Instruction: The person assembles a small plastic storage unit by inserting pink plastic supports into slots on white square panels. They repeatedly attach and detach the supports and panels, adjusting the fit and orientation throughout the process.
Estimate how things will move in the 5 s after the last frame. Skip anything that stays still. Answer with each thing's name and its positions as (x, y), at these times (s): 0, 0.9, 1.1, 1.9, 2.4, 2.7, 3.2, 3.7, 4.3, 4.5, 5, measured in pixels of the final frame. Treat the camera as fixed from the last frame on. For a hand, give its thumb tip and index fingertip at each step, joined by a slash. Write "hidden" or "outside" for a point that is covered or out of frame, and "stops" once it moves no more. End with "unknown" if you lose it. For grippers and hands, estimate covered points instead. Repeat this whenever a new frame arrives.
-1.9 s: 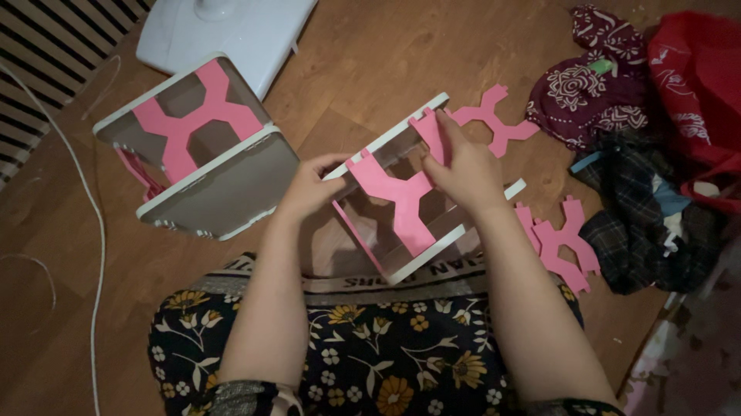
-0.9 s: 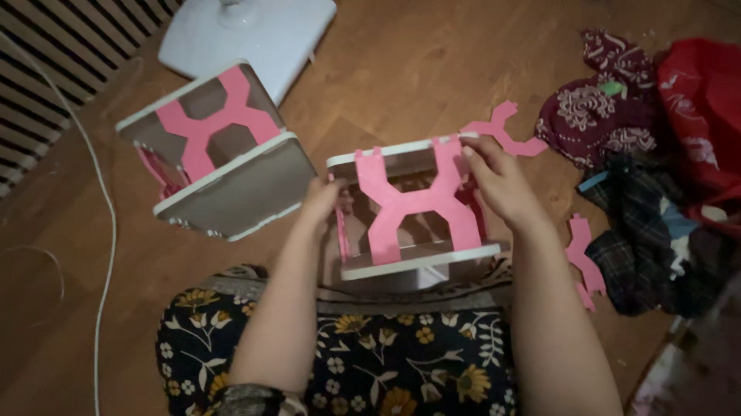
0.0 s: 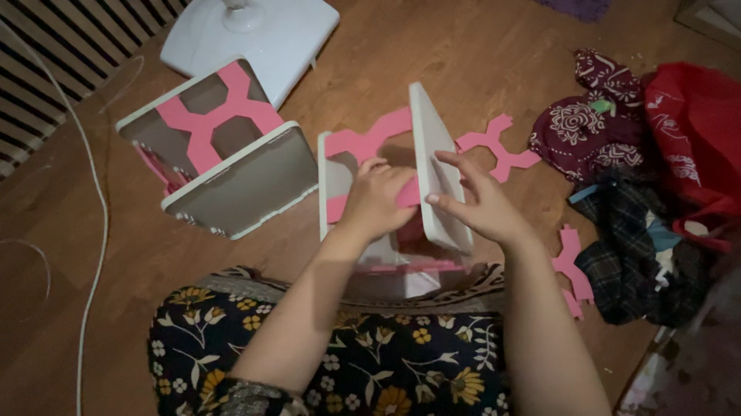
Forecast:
white square slotted panel: (440, 169) (431, 152) (433, 154) (426, 162) (436, 167) (442, 177) (438, 178) (436, 160) (501, 185) (495, 187) (451, 205)
white panel with pink supports attached: (365, 202) (381, 231) (414, 230) (435, 225) (435, 232) (374, 245) (340, 227) (347, 221) (407, 259) stops
left hand: (416, 203)/(417, 174) (392, 200)/(387, 176) (394, 206)/(388, 185) (374, 193)/(389, 192) (399, 217)/(397, 211) (388, 218)/(366, 208) (378, 219)/(373, 211) (382, 227)/(374, 214) (390, 189)/(379, 182) (433, 230)/(413, 202) (407, 217)/(400, 195)
right hand: (432, 198)/(436, 156) (414, 224)/(418, 169) (400, 222)/(392, 185) (384, 213)/(380, 186) (396, 245)/(391, 190) (397, 181)/(398, 149) (353, 183)/(363, 178) (362, 139)/(376, 137) (379, 151)/(399, 155) (371, 149)/(393, 156) (537, 202)/(541, 206)

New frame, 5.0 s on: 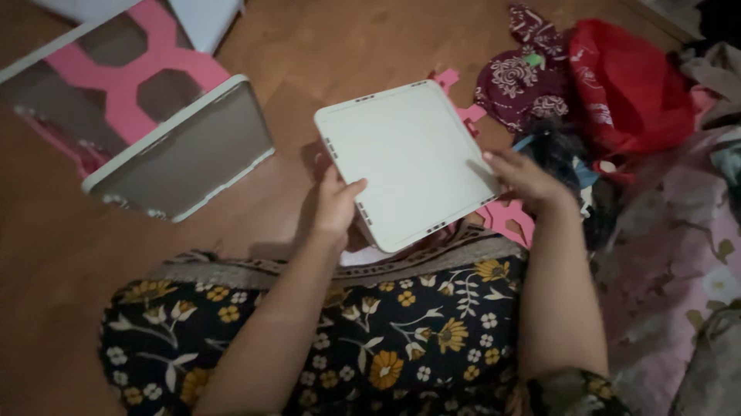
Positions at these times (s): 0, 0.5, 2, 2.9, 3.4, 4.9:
white square slotted panel: (409, 164) (375, 136) (357, 60) (367, 131) (361, 134) (381, 130)
white panel with pink supports attached: (399, 245) (399, 245) (399, 245) (399, 245) (399, 245) (380, 208)
left hand: (367, 181)/(356, 159) (317, 143)/(314, 129) (264, 61)/(266, 51) (314, 144)/(300, 122) (309, 145)/(300, 125) (321, 151)/(302, 124)
right hand: (489, 154)/(489, 159) (442, 163)/(443, 143) (519, 102)/(489, 94) (439, 169)/(438, 153) (432, 171)/(431, 156) (451, 166)/(447, 151)

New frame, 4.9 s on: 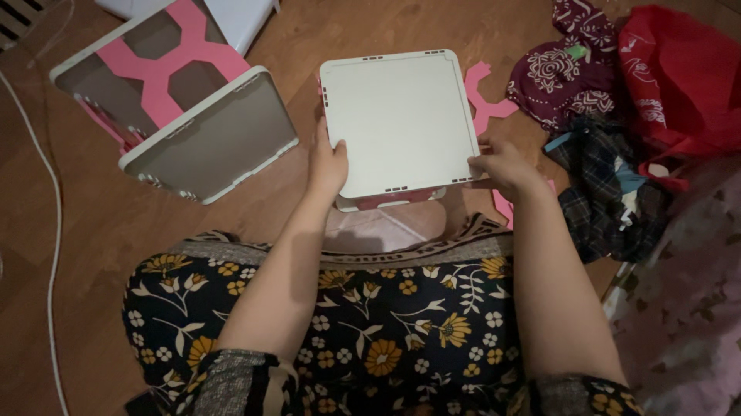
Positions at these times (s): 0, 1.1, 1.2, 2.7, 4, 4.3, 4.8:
white square slotted panel: (401, 122) (391, 119) (388, 118) (377, 124) (408, 103) (411, 100) (399, 113)
left hand: (342, 142)/(325, 115) (332, 144)/(314, 113) (329, 144)/(312, 114) (319, 147)/(303, 122) (282, 61)/(259, 56) (347, 148)/(341, 130) (335, 162)/(330, 149)
right hand: (470, 162)/(468, 146) (463, 155)/(462, 139) (461, 154)/(460, 138) (450, 155)/(449, 142) (504, 125)/(491, 115) (492, 126)/(481, 120) (480, 149)/(472, 135)

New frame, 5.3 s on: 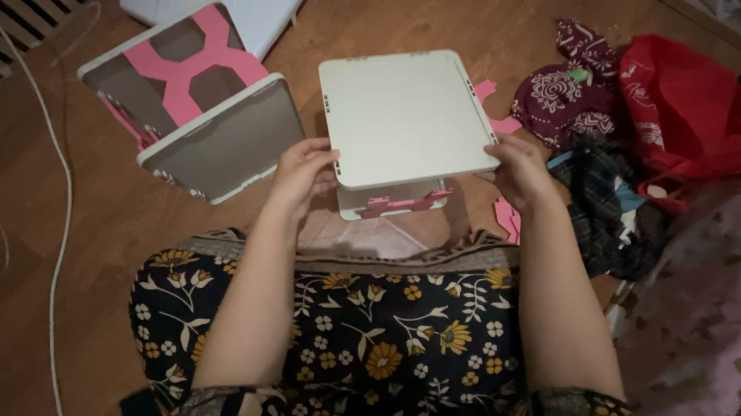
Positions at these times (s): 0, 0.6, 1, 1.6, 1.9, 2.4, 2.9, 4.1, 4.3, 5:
white square slotted panel: (409, 118) (430, 68) (395, 68) (391, 111) (386, 68) (405, 127) (397, 138) stops
left hand: (335, 154)/(334, 145) (316, 56)/(324, 61) (306, 102)/(315, 92) (242, 81)/(277, 86) (374, 145)/(351, 125) (345, 162)/(340, 143) (341, 165)/(333, 141) (341, 165)/(333, 144) (339, 167)/(328, 147) (365, 171)/(323, 146)
right hand: (492, 145)/(483, 135) (543, 29)/(512, 77) (490, 117)/(482, 112) (480, 127)/(466, 118) (428, 145)/(425, 123) (485, 162)/(485, 140) (471, 180)/(473, 155) stops

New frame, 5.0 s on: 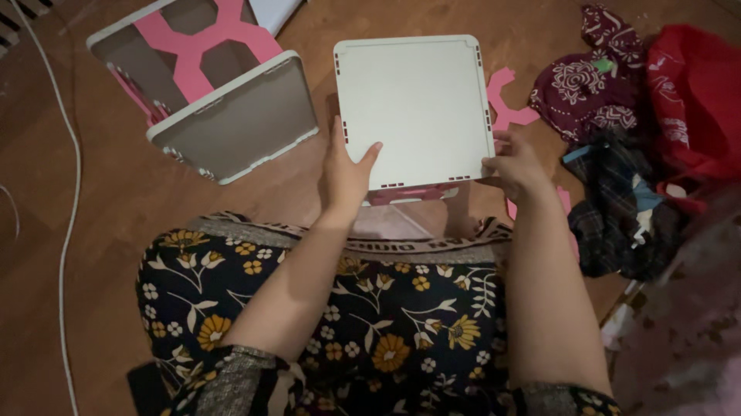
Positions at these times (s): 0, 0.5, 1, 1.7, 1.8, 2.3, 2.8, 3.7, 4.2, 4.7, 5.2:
white square slotted panel: (415, 112) (416, 102) (412, 111) (409, 109) (409, 108) (410, 108) (402, 115) (392, 72) (395, 64) (391, 73) (399, 84)
white panel with pink supports attached: (411, 194) (407, 189) (412, 185) (409, 183) (408, 183) (402, 183) (398, 186) (360, 134) (435, 138) (415, 149) (416, 160)
left hand: (379, 145)/(335, 116) (378, 143)/(335, 112) (377, 145)/(336, 116) (385, 147)/(338, 116) (384, 148)/(337, 117) (385, 150)/(335, 116) (373, 157)/(330, 136) (444, 160)/(432, 110) (409, 150)/(425, 105) (379, 161)/(408, 122) (374, 178)/(404, 154)
right hand: (484, 164)/(490, 137) (486, 160)/(496, 132) (478, 166)/(489, 135) (460, 149)/(476, 122) (455, 128)/(466, 118) (430, 114)/(424, 142) (519, 104)/(510, 108) (428, 145)/(435, 120) (419, 138)/(436, 110) (399, 151)/(415, 131) (478, 88)/(472, 122)

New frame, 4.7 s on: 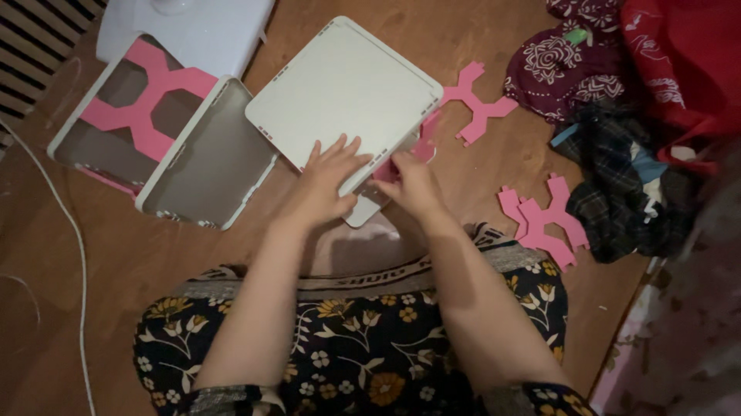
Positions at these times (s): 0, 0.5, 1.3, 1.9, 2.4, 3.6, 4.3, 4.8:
white square slotted panel: (344, 109) (354, 119) (354, 123) (355, 119) (346, 103) (329, 118) (331, 122) (338, 130)
white panel with pink supports attached: (376, 187) (385, 197) (406, 186) (396, 190) (362, 187) (372, 195) (357, 202) (356, 209)
left hand: (349, 200)/(369, 156) (349, 216)/(374, 187) (375, 192)/(403, 167) (367, 197)/(397, 169) (327, 184)/(350, 162) (363, 195)/(363, 152) (368, 196)/(390, 174) (374, 209)/(394, 188)
right hand: (371, 183)/(384, 159) (430, 111)/(432, 147) (420, 172)/(425, 153) (418, 179)/(425, 164) (412, 157)/(406, 169) (397, 183)/(395, 156) (394, 198)/(396, 184) (405, 198)/(400, 181)

